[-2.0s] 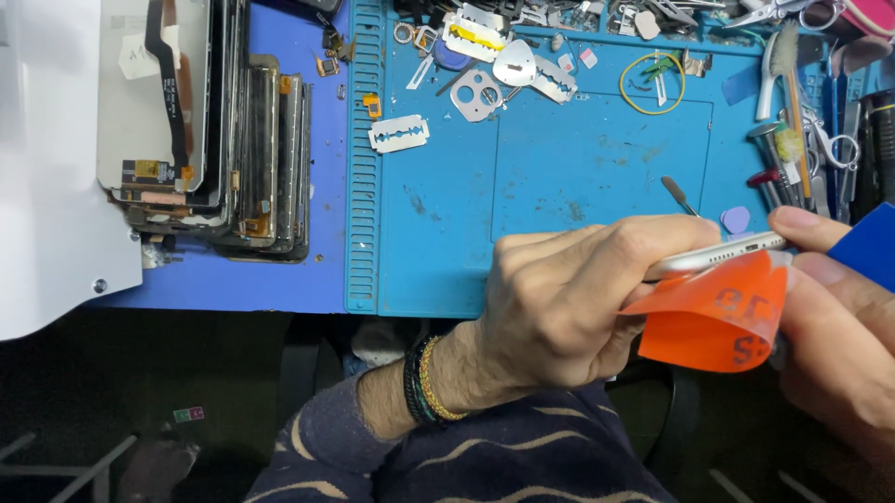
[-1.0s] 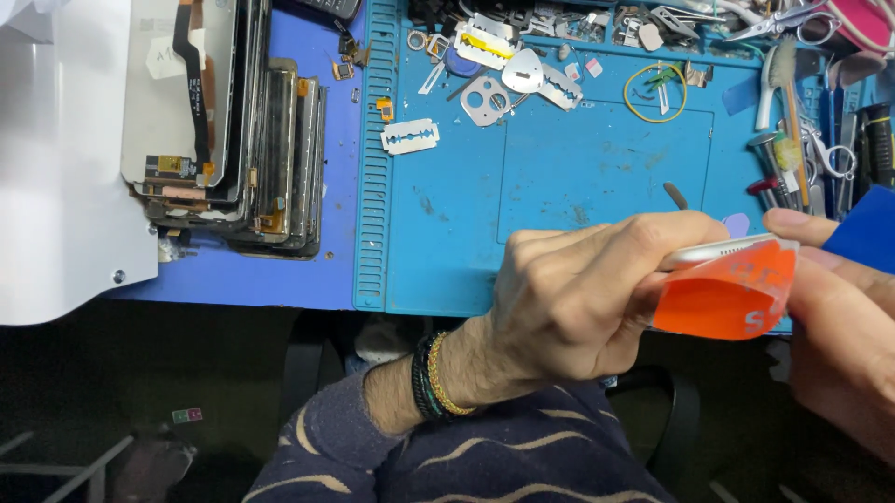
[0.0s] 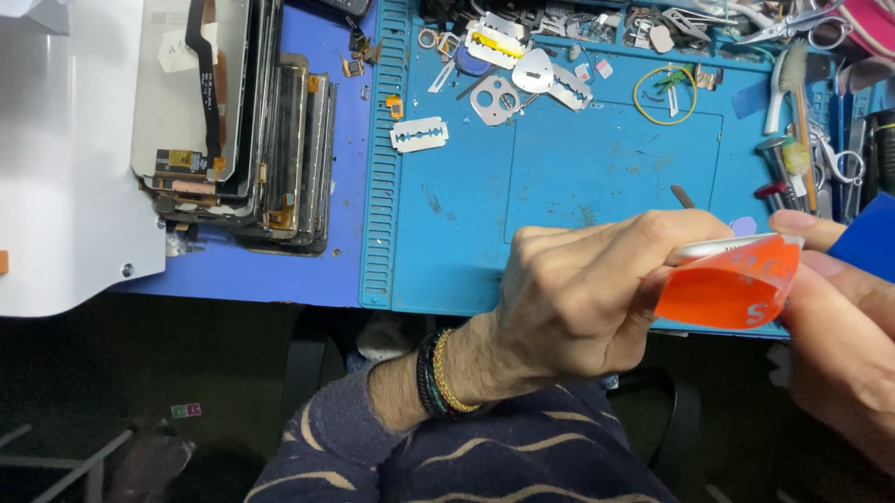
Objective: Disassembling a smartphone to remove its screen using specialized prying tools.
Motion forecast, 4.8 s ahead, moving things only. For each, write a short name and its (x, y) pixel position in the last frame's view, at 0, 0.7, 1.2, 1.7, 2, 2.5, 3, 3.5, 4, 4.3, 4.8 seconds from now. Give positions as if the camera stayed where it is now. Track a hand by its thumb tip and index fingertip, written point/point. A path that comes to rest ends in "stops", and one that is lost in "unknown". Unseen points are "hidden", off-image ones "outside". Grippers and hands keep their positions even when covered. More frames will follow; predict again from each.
white smartphone with black screen: (717, 249) (704, 247) (695, 241) (696, 242) (704, 239) (710, 243) (714, 236) (714, 228) (737, 229) stops
folded orange plastic film: (730, 286) (726, 279) (719, 268) (719, 267) (714, 261) (724, 262) (730, 252) (732, 245) (729, 240) (728, 243) (721, 234)
blue plastic pry card: (867, 239) (863, 233) (854, 227) (858, 232) (858, 233) (861, 228) (861, 230) (864, 216) (865, 223) (865, 229) (860, 214)
left hand: (676, 284)/(700, 244) (681, 276)/(698, 243) (674, 268)/(693, 241) (677, 269)/(691, 239) (682, 276)/(696, 247) (683, 267)/(699, 235) (687, 268)/(705, 240) (707, 256)/(705, 227) (698, 265)/(707, 232) (708, 258)/(709, 228) (688, 254)/(704, 228)
right hand: (772, 313)/(759, 269) (739, 331)/(727, 277) (753, 316)/(734, 271) (767, 303)/(734, 271) (769, 303)/(739, 263) (787, 264)/(746, 243) (807, 251)/(782, 230) (791, 248)/(757, 239) (783, 243)/(738, 264) (772, 280)/(730, 267) (831, 246)/(788, 242)

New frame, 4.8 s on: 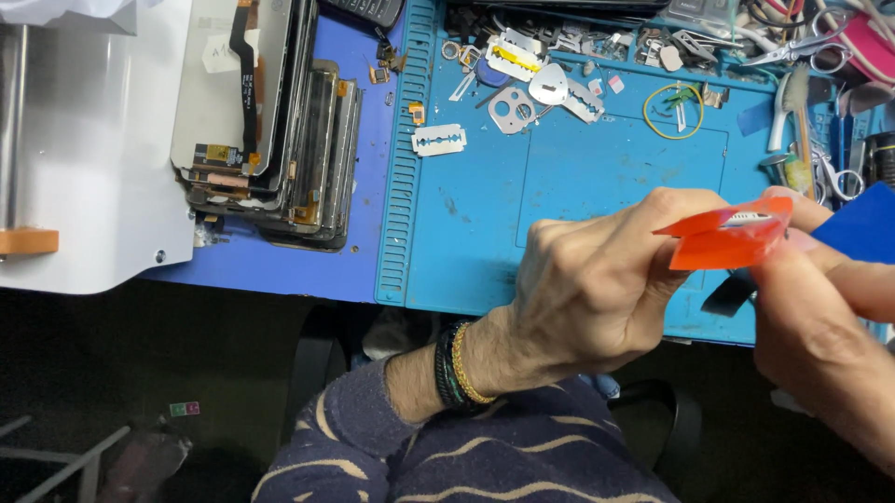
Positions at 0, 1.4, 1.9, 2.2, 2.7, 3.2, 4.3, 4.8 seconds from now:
white smartphone with black screen: (741, 219) (755, 223) (760, 222) (757, 217) (741, 250) (747, 245) (739, 244) (737, 212)
folded orange plastic film: (727, 238) (738, 239) (740, 239) (736, 235) (699, 239) (703, 233) (706, 227) (703, 215)
blue plastic pry card: (860, 225) (857, 233) (862, 234) (872, 236) outside (891, 249) outside (879, 226)
left hand: (698, 248)/(713, 225) (708, 248)/(718, 227) (711, 252)/(716, 225) (711, 240)/(717, 218) (717, 252)/(742, 224) (724, 239)/(739, 221) (715, 239)/(737, 209) (708, 220)/(722, 214)
right hand: (832, 255)/(791, 252) (780, 253)/(765, 229) (788, 265)/(772, 232) unknown

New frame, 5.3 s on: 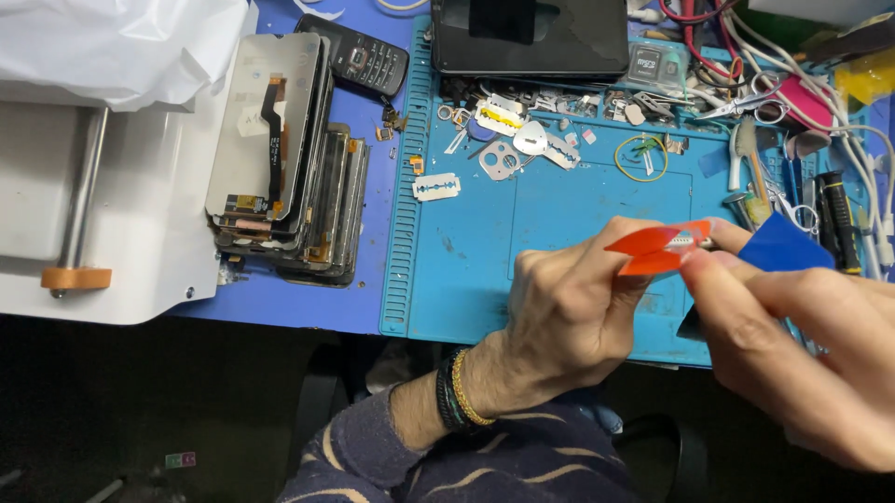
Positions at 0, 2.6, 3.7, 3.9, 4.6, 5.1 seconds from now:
white smartphone with black screen: (680, 242) (663, 249) (685, 248) (690, 246) (678, 230) (675, 219)
folded orange plastic film: (657, 247) (578, 223) (591, 232) (614, 229) (675, 178) (675, 165)
blue plastic pry card: (783, 246) outside outside outside hidden hidden
metal spudger: hidden (811, 265) (835, 268) (793, 281) (810, 160) (779, 146)
left hand: (659, 257)/(659, 238) (604, 246)/(626, 208) (705, 285)/(680, 226) (711, 288)/(696, 217) (717, 281)/(721, 213) (702, 266)/(714, 197)
right hand: (733, 297)/(702, 253) outside (761, 336)/(776, 307) (772, 331)/(787, 319) (816, 188)/(791, 184) (772, 189)/(722, 200)

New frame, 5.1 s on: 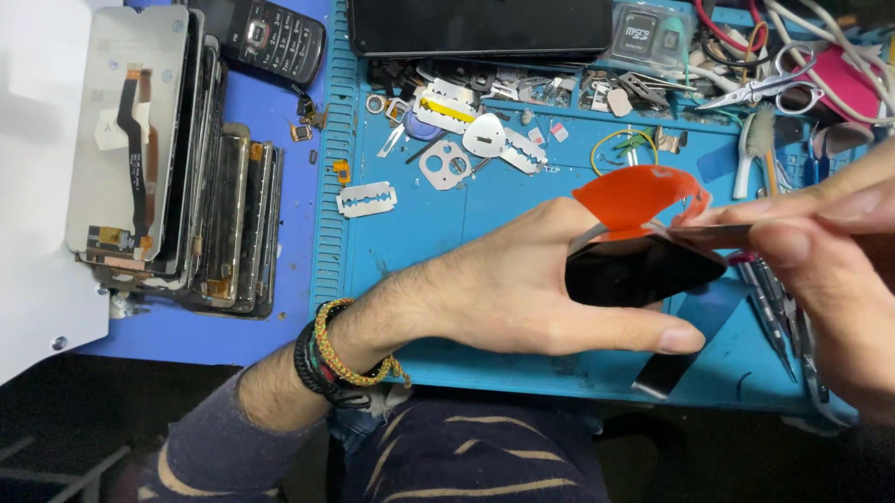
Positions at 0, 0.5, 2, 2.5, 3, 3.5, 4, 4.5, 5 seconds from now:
white smartphone with black screen: (632, 272) (628, 272) (635, 280) (634, 285) (642, 298) (644, 286) (633, 290) (631, 301) (631, 287)
folded orange plastic film: (639, 198) (639, 196) (658, 213) (651, 214) (660, 230) (664, 221) (655, 235) (648, 237) (651, 215)
metal spudger: (769, 229) (753, 219) hidden (703, 256) (731, 261) (731, 276) (710, 275) (698, 278) (711, 266)
left hand: (656, 349)/(687, 242) (661, 355)/(690, 256) (674, 364)/(716, 227) (653, 368)/(692, 255) (643, 376)/(693, 262) (664, 372)/(704, 265) (662, 382)/(705, 252) (654, 385)/(698, 262) (655, 375)/(691, 272)
right hand: (767, 220)/(707, 219) (760, 230)/(790, 221) unknown

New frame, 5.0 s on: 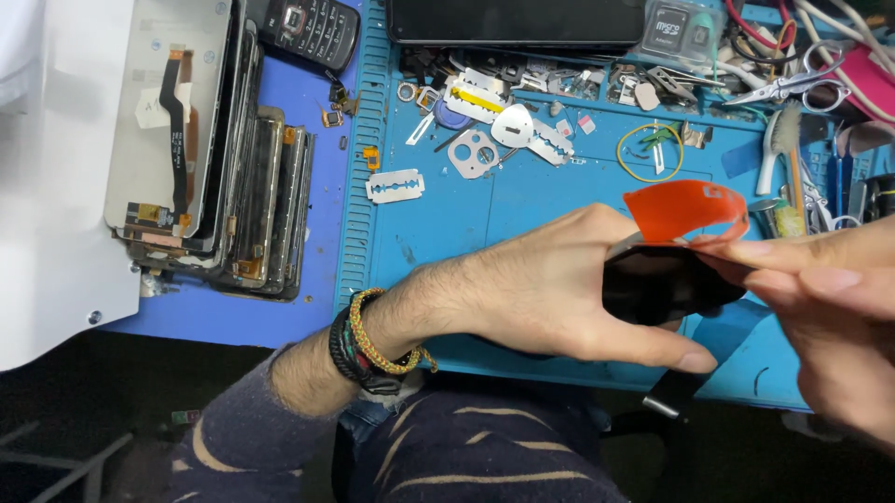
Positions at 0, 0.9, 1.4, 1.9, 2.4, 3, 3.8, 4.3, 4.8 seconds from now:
white smartphone with black screen: (657, 284) (656, 279) (656, 285) (654, 279) (654, 279) (643, 269) (648, 274) stops
folded orange plastic film: (682, 211) (695, 206) (686, 200) (691, 200) (697, 202) (674, 181) stops
metal spudger: (741, 265) (731, 260) (741, 244) (742, 259) (727, 254) (698, 235) (731, 226) (727, 222) (739, 222)
left hand: (680, 372)/(720, 271) (689, 378)/(699, 295) (686, 375)/(724, 279) (684, 375)/(711, 297) (689, 373)/(676, 304) (683, 359)/(709, 283) (682, 361)/(704, 275) (679, 363)/(699, 277) (682, 367)/(707, 280)
right hand: (774, 273)/(729, 253) (754, 274)/(743, 249) (768, 244)/(730, 227) (777, 272)/(741, 248) (772, 272)/(744, 244) (728, 245)/(722, 227) (736, 232)/(704, 217) (740, 224)/(707, 213) (746, 219)/(721, 214)

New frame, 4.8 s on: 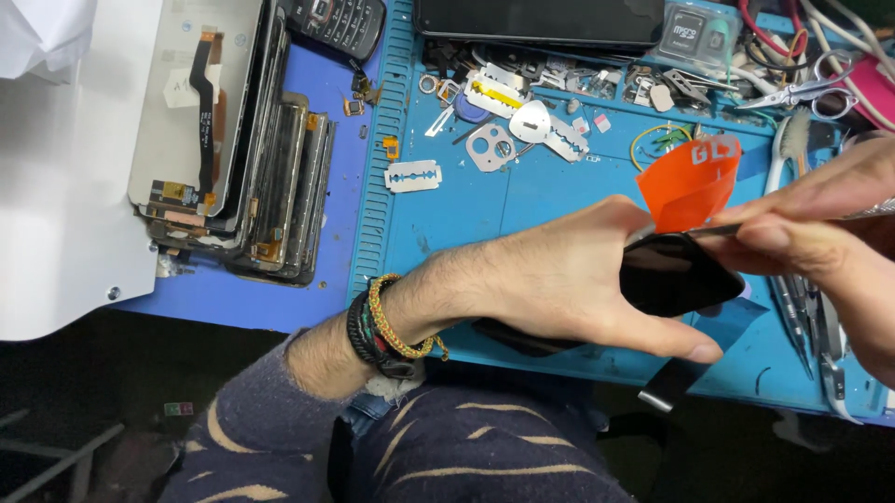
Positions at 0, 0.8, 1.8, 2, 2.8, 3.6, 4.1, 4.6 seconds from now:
white smartphone with black screen: (666, 275) (671, 279) (663, 280) (665, 275) (669, 284) (650, 298) (654, 296) (668, 278)
folded orange plastic film: (689, 183) (712, 193) (695, 191) (700, 191) (661, 227) (673, 263) (670, 256) (659, 219)
metal spudger: (748, 226) (745, 242) (732, 238) (730, 241) (721, 278) (730, 286) (719, 288) (758, 285)
left hand: (698, 361)/(721, 279) (701, 367)/(722, 287) (698, 369)/(713, 302) (699, 364)/(718, 285) (707, 372)/(694, 279) (694, 380)/(708, 289) (691, 372)/(734, 256) (704, 368)/(720, 242)
right hand: (756, 223)/(731, 219) (765, 249)/(732, 231) (750, 245)/(726, 233) (753, 245)/(733, 239) (810, 303)/(758, 279) (770, 300)/(783, 291) (762, 296)/(731, 282) (820, 297)/(801, 275)

